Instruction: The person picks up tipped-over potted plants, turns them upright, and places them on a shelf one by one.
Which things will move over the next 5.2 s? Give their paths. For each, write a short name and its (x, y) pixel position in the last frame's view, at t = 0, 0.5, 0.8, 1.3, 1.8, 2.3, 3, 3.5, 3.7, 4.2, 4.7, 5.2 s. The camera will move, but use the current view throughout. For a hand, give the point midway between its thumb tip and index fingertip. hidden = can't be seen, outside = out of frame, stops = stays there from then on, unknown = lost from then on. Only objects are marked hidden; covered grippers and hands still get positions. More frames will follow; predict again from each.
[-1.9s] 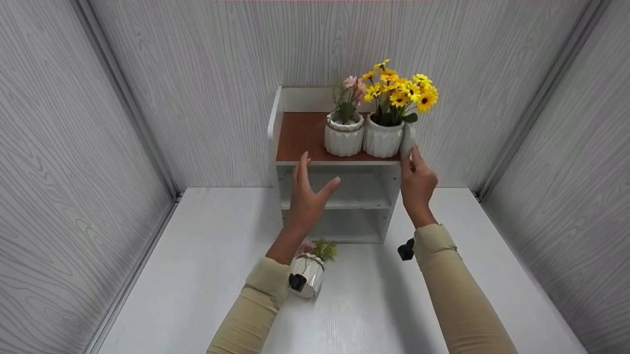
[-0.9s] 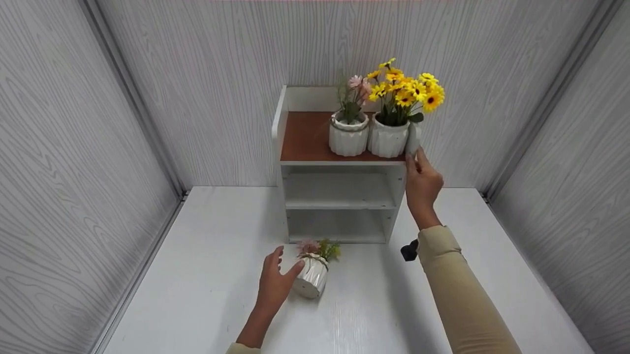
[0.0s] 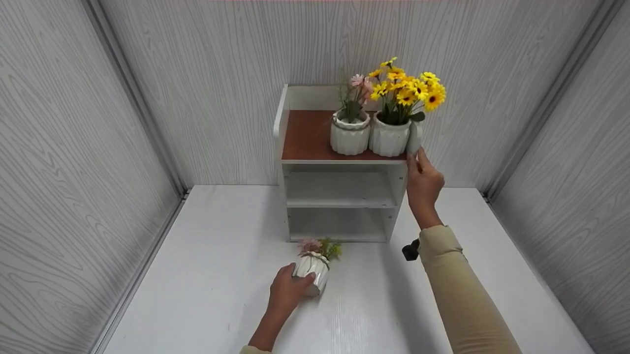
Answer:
white pot with pink and yellow flowers: (313, 270) (313, 270) (312, 271) (309, 272) (305, 278) stops
left hand: (300, 263) (299, 264) (299, 265) (295, 269) (292, 275) (288, 282) (294, 282) (293, 279) (293, 277) (296, 270) stops

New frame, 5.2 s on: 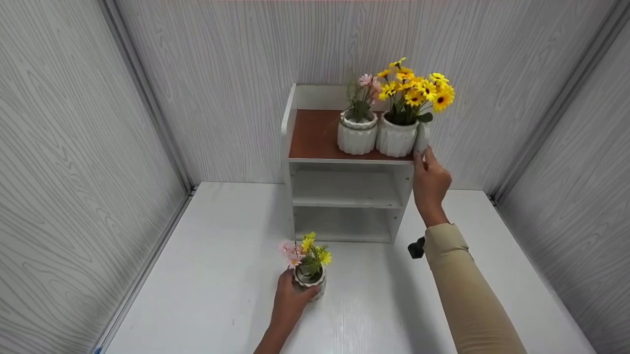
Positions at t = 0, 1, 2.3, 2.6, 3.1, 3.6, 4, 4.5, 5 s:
white pot with pink and yellow flowers: (309, 279) (309, 278) (309, 221) (313, 200) (317, 168) (316, 147) (318, 139) (318, 131) (317, 126)
left hand: (304, 270) (305, 269) (303, 213) (306, 191) (310, 156) (310, 135) (312, 129) (312, 121) (311, 116)

